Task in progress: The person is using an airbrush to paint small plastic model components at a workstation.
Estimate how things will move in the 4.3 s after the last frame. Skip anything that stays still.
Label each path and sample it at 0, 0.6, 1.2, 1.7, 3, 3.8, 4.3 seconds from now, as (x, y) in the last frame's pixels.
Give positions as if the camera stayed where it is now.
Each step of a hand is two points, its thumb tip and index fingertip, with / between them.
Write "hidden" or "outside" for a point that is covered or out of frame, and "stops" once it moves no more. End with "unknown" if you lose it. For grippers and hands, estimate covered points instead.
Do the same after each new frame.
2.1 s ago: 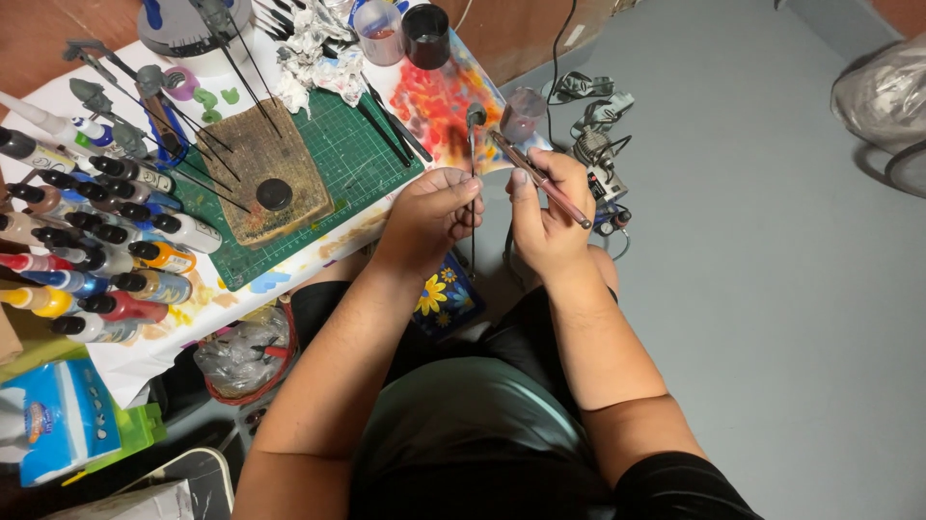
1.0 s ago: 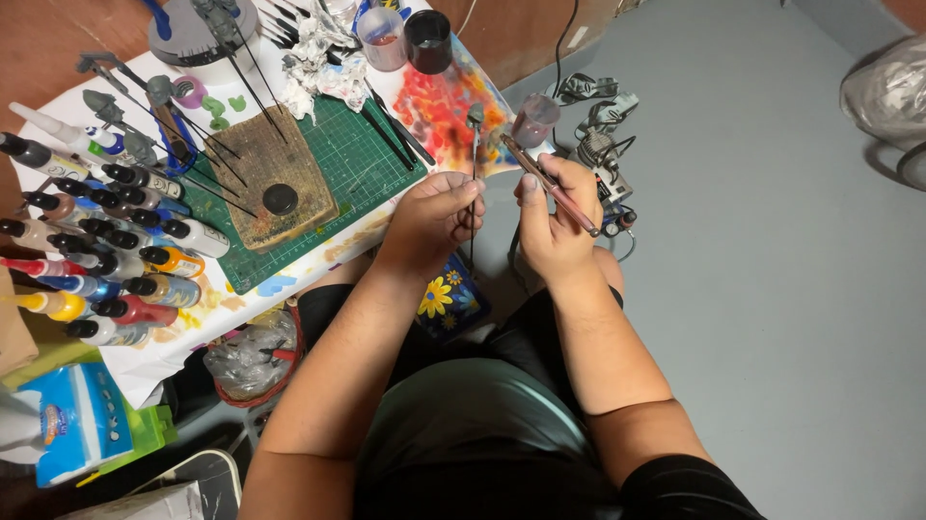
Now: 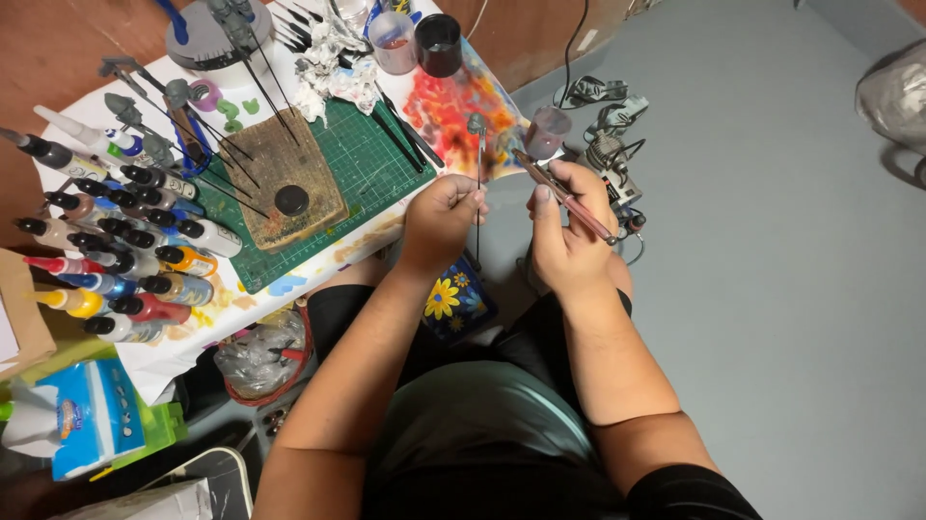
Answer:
pink metal airbrush with cup: (561, 194) (556, 198) (568, 211) (593, 226) (585, 223) (588, 232) (597, 235)
gray model part on a stick: (477, 126) (482, 136) (495, 151) (494, 173) (491, 180) (499, 175) (505, 173)
right hand: (549, 186)/(557, 167) (543, 192)/(553, 176) (553, 204)/(562, 187) (578, 220)/(584, 199) (571, 217)/(580, 201) (573, 228)/(581, 212) (581, 228)/(591, 210)

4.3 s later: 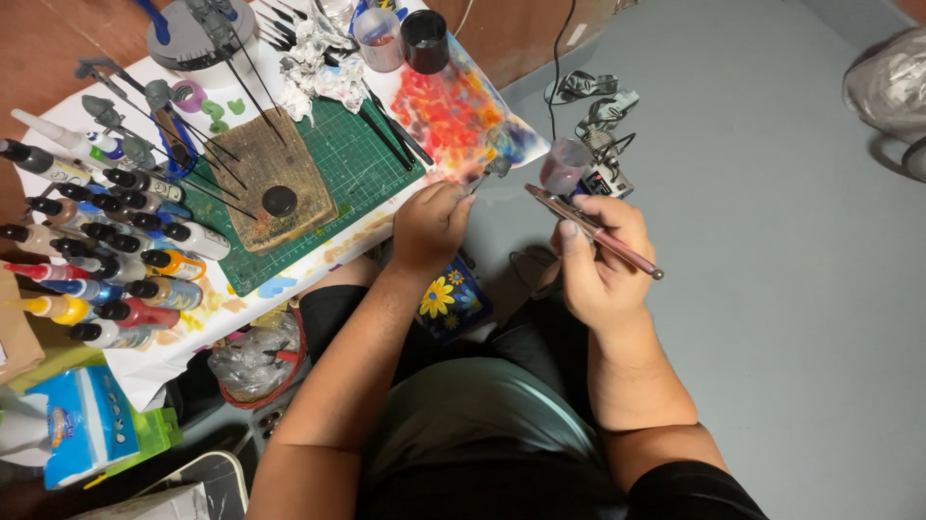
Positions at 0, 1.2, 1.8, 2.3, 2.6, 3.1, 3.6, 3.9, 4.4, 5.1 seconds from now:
pink metal airbrush with cup: (590, 228) (591, 213) (583, 220) (554, 237) (525, 253) (516, 258) (507, 257) (508, 260) (512, 261) (519, 251)
gray model part on a stick: (498, 168) (475, 131) (439, 118) (227, 48) (238, 59) (213, 69) (254, 70) (253, 70) (247, 55) (247, 55)
left hand: (472, 194)/(466, 195) (479, 210)/(478, 207) (458, 195)/(453, 192) (281, 115)/(277, 110) (285, 124)/(279, 123) (263, 128)/(267, 135) (291, 130)/(290, 143) (296, 148)/(283, 138) (378, 316)/(373, 316) (376, 314)/(367, 330)
right hand: (575, 221)/(584, 203) (575, 204)/(584, 187) (566, 212)/(577, 190) (537, 233)/(532, 216) (509, 251)/(484, 243) (507, 255)/(481, 247) (496, 256)/(476, 249) (499, 260)/(480, 254) (500, 268)/(491, 257) (510, 255)/(506, 242)

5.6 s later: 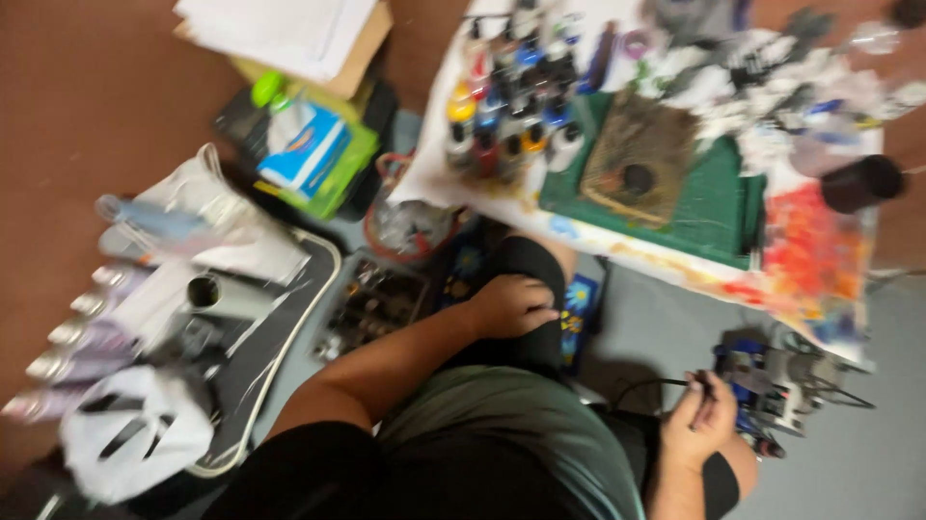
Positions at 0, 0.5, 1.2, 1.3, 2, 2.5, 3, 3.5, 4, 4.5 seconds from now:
pink metal airbrush with cup: (705, 396) (698, 393) (703, 397) (702, 396) (708, 402) (758, 430) (776, 436) (771, 438) (763, 420) (751, 405)
dark gray paint bottle with nozzle cap: outside outside outside outside outside (488, 272) (570, 341) (573, 336) (636, 372) (669, 347)
left hand: (556, 315)/(533, 312) (397, 245)/(408, 246) outside outside outside (496, 298)/(514, 268) (561, 366)/(591, 344) (567, 362)/(598, 344) (638, 411)/(672, 394) (672, 374)/(688, 331)
right hand: (699, 386)/(708, 377) (692, 383)/(702, 375) (698, 388)/(705, 377) (696, 387)/(701, 376) (699, 395)/(704, 382) (741, 404)/(748, 394) (753, 416)/(759, 402) (751, 410)/(753, 396) (735, 396)/(738, 385) (709, 380)/(732, 370)

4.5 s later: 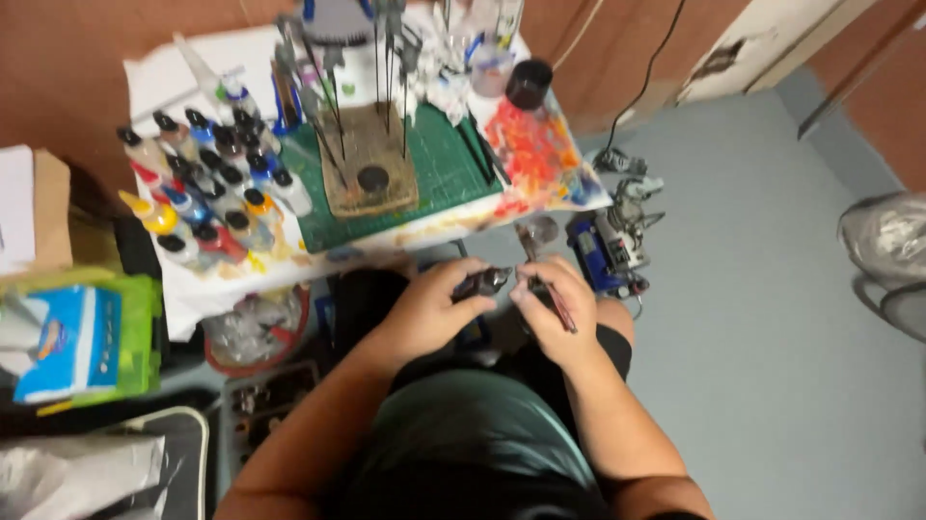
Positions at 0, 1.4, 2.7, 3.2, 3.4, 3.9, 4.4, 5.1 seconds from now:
pink metal airbrush with cup: (547, 286) (547, 303) (534, 311) (535, 318) stops
dark gray paint bottle with nozzle cap: (479, 285) (478, 271) (495, 198) (522, 201) (525, 200) (538, 202) (543, 200) (528, 198)
left hand: (494, 302)/(485, 262) (477, 283)/(484, 254) (530, 234)/(533, 225) (531, 220)/(503, 255) (534, 218)/(507, 257) (537, 218)/(514, 261) (545, 215)/(516, 259) (547, 250)/(536, 239)
right hand: (512, 289)/(520, 270) (514, 318)/(526, 291) (503, 319)/(515, 292) (506, 317)/(516, 292) stops

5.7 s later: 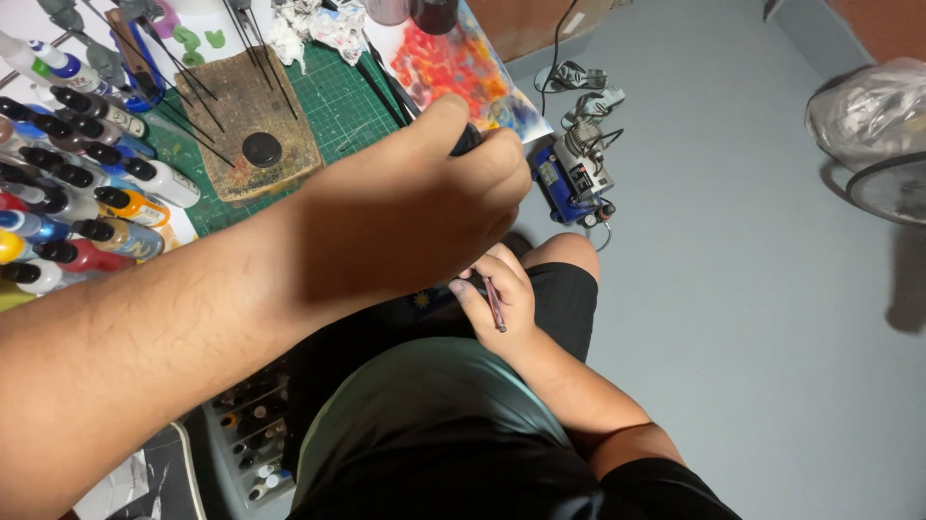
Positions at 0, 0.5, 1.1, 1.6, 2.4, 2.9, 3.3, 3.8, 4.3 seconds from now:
pink metal airbrush with cup: (491, 295) (492, 284) (489, 282) (491, 291) (493, 303) (496, 278) (502, 263) (520, 226) (512, 232)
dark gray paint bottle with nozzle cap: (466, 140) (448, 143) (444, 141) (454, 156) (470, 177) (429, 154) (437, 197) (458, 226) (462, 242)
left hand: (477, 197)/(457, 195) (450, 171)/(423, 225) (452, 173)/(425, 220) (446, 184)/(432, 232) (439, 204)/(443, 248) (453, 187)/(429, 233) (425, 211)/(429, 176) (459, 243)/(457, 209) (453, 254)/(465, 234)
right hand: (458, 279)/(457, 264) (459, 278)/(461, 259) (458, 277)/(458, 258) (459, 278)/(460, 269) (462, 284)/(461, 272) (468, 275)/(468, 260) (479, 263)/(477, 254) (479, 229)/(491, 213) (471, 245)/(478, 231)

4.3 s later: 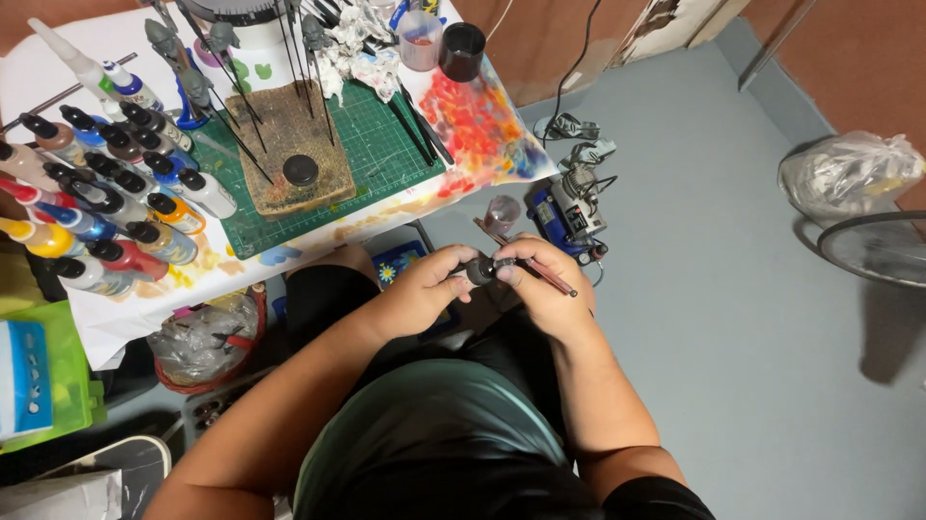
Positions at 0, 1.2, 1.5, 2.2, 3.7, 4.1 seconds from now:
pink metal airbrush with cup: (527, 261) (501, 303) (506, 301) (513, 305) (507, 261) (494, 263)
dark gray paint bottle with nozzle cap: (479, 269) (473, 176) (479, 169) (480, 229) (449, 287) (441, 281)
left hand: (469, 279)/(480, 262) (472, 201)/(454, 244) (482, 198)/(459, 238) (450, 236)/(465, 227) (468, 293)/(457, 265) (450, 285)/(435, 270)
right hand: (489, 271)/(495, 259) (466, 307)/(478, 280) (470, 305)/(481, 279) (482, 310)/(490, 291) (482, 260)/(482, 257) (464, 264)/(468, 261)

